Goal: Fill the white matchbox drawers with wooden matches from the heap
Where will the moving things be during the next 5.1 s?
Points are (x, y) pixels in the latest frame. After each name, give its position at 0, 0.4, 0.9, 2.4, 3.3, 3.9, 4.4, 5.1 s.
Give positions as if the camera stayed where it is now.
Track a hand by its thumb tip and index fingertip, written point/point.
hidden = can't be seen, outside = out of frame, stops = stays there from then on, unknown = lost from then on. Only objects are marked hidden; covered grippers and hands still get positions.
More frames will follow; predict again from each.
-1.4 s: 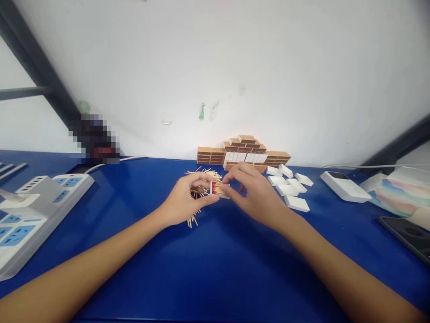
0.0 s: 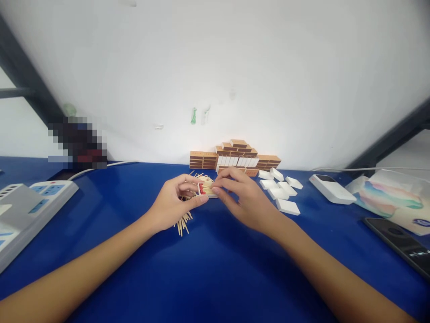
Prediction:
white matchbox drawer full of matches: (207, 189) (204, 182) (203, 181) (199, 177) (200, 176) (200, 175) (203, 184) (203, 217)
orange-brown matchbox sleeve: (268, 158) (268, 158) (268, 158) hidden (216, 173) (218, 175) (218, 178) (205, 206)
left hand: (209, 197)/(202, 184) (205, 190)/(198, 180) (205, 191)/(197, 180) (199, 185)/(191, 173) (200, 186)/(194, 172) (199, 184)/(193, 170) (207, 199)/(196, 180) (215, 242)/(217, 186)
right hand: (217, 189)/(210, 190) (216, 189)/(204, 182) (213, 195)/(200, 176) unknown

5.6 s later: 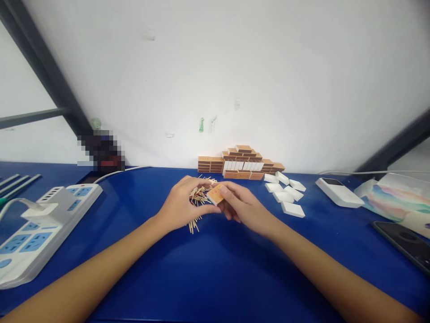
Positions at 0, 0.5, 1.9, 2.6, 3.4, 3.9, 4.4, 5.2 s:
white matchbox drawer full of matches: (216, 196) (206, 164) hidden hidden hidden hidden hidden hidden
orange-brown matchbox sleeve: (216, 195) (206, 163) (218, 158) stops
white matchbox drawer: (292, 209) (292, 209) (292, 209) (271, 205) (201, 183) (209, 191) (214, 196) (210, 195)
wooden match: hidden hidden (222, 200) (222, 200) (221, 197) (222, 188) (217, 194) hidden
left hand: (220, 212)/(214, 186) (204, 173)/(203, 166) (193, 186)/(192, 184) (205, 198)/(205, 192) (201, 191)/(203, 179) (210, 200)/(213, 183) (214, 205)/(217, 188) (210, 184)/(205, 206)
right hand: (218, 188)/(213, 196) (224, 183)/(221, 177) (284, 185)/(289, 187) (263, 205)/(276, 204) (229, 197)/(230, 199) (228, 187)/(228, 190) (226, 190)/(225, 194) (222, 194)/(220, 196)

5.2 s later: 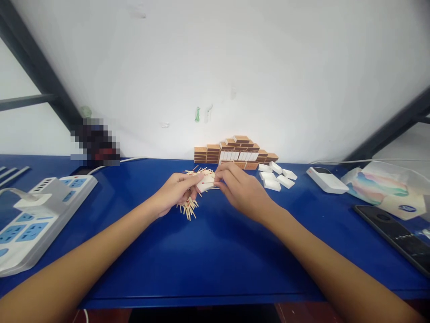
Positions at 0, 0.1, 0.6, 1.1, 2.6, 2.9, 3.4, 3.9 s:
white matchbox drawer: (206, 182) (205, 183) (207, 187) (209, 185) (209, 182) (207, 178) (197, 169) (206, 181)
left hand: (205, 172)/(201, 194) (207, 175)/(200, 194) (207, 182)/(193, 200) (206, 182)/(202, 188) (207, 190)/(205, 176) (206, 185)/(204, 173) (198, 177)/(194, 166) (207, 188)/(206, 172)
right hand: (218, 182)/(216, 184) (216, 185)/(214, 187) (220, 185)/(215, 187) (215, 193)/(205, 181) (219, 173)/(218, 172) (216, 178)/(215, 177) (220, 178)/(221, 180) (214, 179)/(211, 182)

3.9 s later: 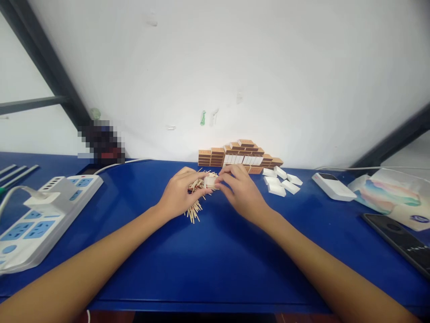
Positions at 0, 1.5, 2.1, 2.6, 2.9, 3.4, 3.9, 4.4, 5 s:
white matchbox drawer: (211, 182) (203, 169) (202, 170) (204, 175) (214, 184) (215, 182) (212, 177) (202, 167) (208, 178)
wooden match: hidden hidden (211, 183) (223, 174) (216, 182) hidden hidden hidden hidden
wooden match: hidden hidden hidden hidden hidden hidden hidden (215, 178) (225, 173)
left hand: (212, 190)/(212, 174) (201, 175)/(200, 164) (200, 174)/(199, 163) (202, 180)/(201, 169) (212, 189)/(211, 174) (213, 189)/(212, 174) (209, 183)/(208, 170) (203, 175)/(199, 163) (208, 185)/(205, 171)
right hand: (219, 181)/(216, 183) (224, 175)/(224, 178) (216, 182)/(219, 183) (229, 175)/(230, 178) (222, 181)/(221, 183) (223, 182)/(221, 184) (228, 177)/(225, 177) (219, 179)/(221, 179) (227, 177)/(226, 173)

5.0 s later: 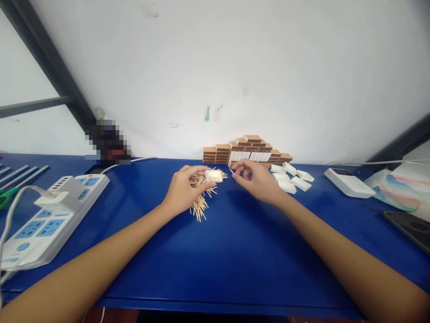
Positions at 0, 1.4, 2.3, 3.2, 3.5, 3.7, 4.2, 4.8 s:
white matchbox drawer: (214, 176) (206, 166) (218, 180) (222, 183) (221, 183) (221, 183) (201, 161) (204, 166)
left hand: (214, 183)/(211, 169) (207, 170)/(203, 161) (217, 188)/(214, 172) (222, 190)/(218, 177) (223, 190)/(219, 176) (222, 189)/(218, 174) (202, 167)/(197, 158) (205, 170)/(201, 162)
right hand: (234, 175)/(233, 171) (224, 179)/(225, 179) (232, 177)/(232, 179) (229, 178)/(227, 180) (227, 179)/(224, 181) (229, 179)/(225, 180) (219, 188)/(220, 190) (224, 189)/(227, 189)

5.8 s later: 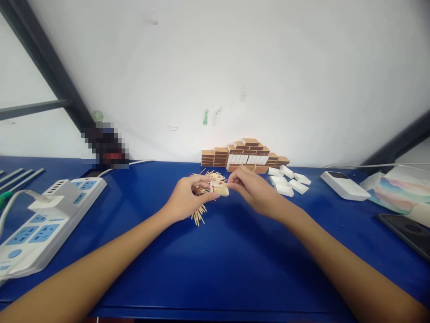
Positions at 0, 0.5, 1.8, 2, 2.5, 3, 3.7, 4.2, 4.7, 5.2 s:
white matchbox drawer: (219, 188) (221, 190) (218, 180) (206, 168) (207, 173) (215, 180) (211, 177) (220, 186) (220, 185) (220, 189)
wooden match: hidden hidden hidden hidden hidden hidden (226, 178) (225, 177) (220, 183) (221, 188)
left hand: (221, 194)/(215, 181) (223, 197)/(219, 185) (218, 188)/(213, 176) (207, 175)/(203, 166) (208, 179)/(203, 170) (216, 188)/(211, 176) (213, 184)/(207, 174) (221, 196)/(215, 181) (220, 196)/(215, 181) (221, 200)/(216, 185)
right hand: (231, 182)/(232, 185) (227, 190)/(228, 193) (235, 180)/(234, 182) (235, 181)/(235, 182) (234, 183)/(237, 186) (229, 180)/(227, 182) (231, 180)/(232, 182) (228, 175)/(228, 175) (225, 186)/(224, 185) (226, 191)/(225, 193)

